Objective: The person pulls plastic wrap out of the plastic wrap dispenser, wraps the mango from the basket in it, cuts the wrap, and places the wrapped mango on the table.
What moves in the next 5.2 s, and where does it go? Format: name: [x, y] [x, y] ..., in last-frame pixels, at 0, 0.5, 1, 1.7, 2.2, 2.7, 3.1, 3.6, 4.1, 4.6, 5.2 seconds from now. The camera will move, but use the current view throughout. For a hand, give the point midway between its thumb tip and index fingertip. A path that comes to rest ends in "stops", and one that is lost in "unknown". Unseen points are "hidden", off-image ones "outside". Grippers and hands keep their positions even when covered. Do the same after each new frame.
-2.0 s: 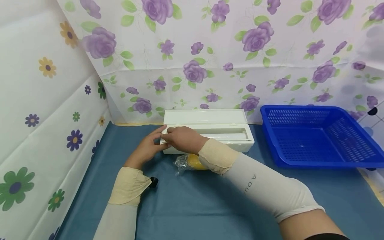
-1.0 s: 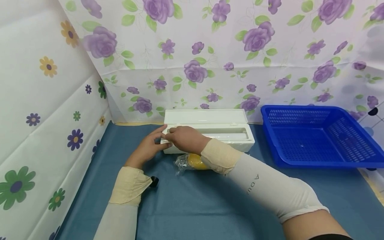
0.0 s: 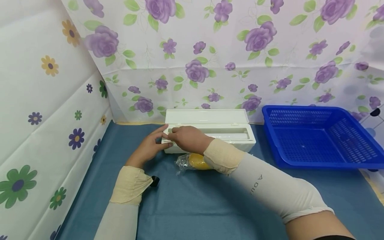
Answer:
right hand: [170, 140] [172, 141] [173, 141] [175, 141] [176, 141] [177, 141] [177, 141] [178, 141] stops

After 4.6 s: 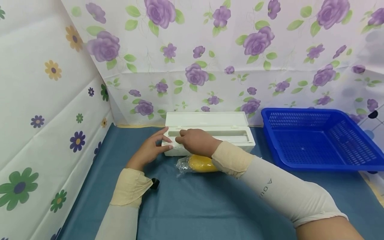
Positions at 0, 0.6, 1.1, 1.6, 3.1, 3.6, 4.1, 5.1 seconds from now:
right hand: [180, 143] [181, 143] [182, 143] [184, 143] [188, 142] [188, 143] stops

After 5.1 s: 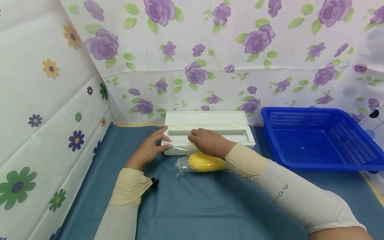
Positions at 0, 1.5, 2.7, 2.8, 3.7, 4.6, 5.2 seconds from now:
right hand: [191, 142] [195, 141] [198, 142] [198, 142] [201, 142] stops

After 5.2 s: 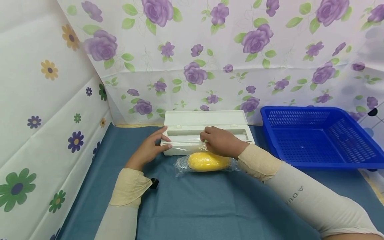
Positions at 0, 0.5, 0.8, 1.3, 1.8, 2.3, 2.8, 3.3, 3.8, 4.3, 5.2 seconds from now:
right hand: [203, 142] [204, 142] [204, 142] [205, 142] [207, 142] [209, 142] [211, 142] [211, 142] [212, 143] stops

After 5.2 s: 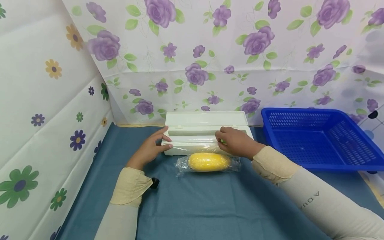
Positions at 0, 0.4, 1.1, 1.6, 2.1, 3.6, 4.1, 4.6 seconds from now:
small green slide cutter: [222, 141] [224, 141] [226, 141] [228, 141] [230, 141] [232, 141] stops
right hand: [216, 142] [218, 142] [220, 142] [222, 142] [224, 142] [225, 142] stops

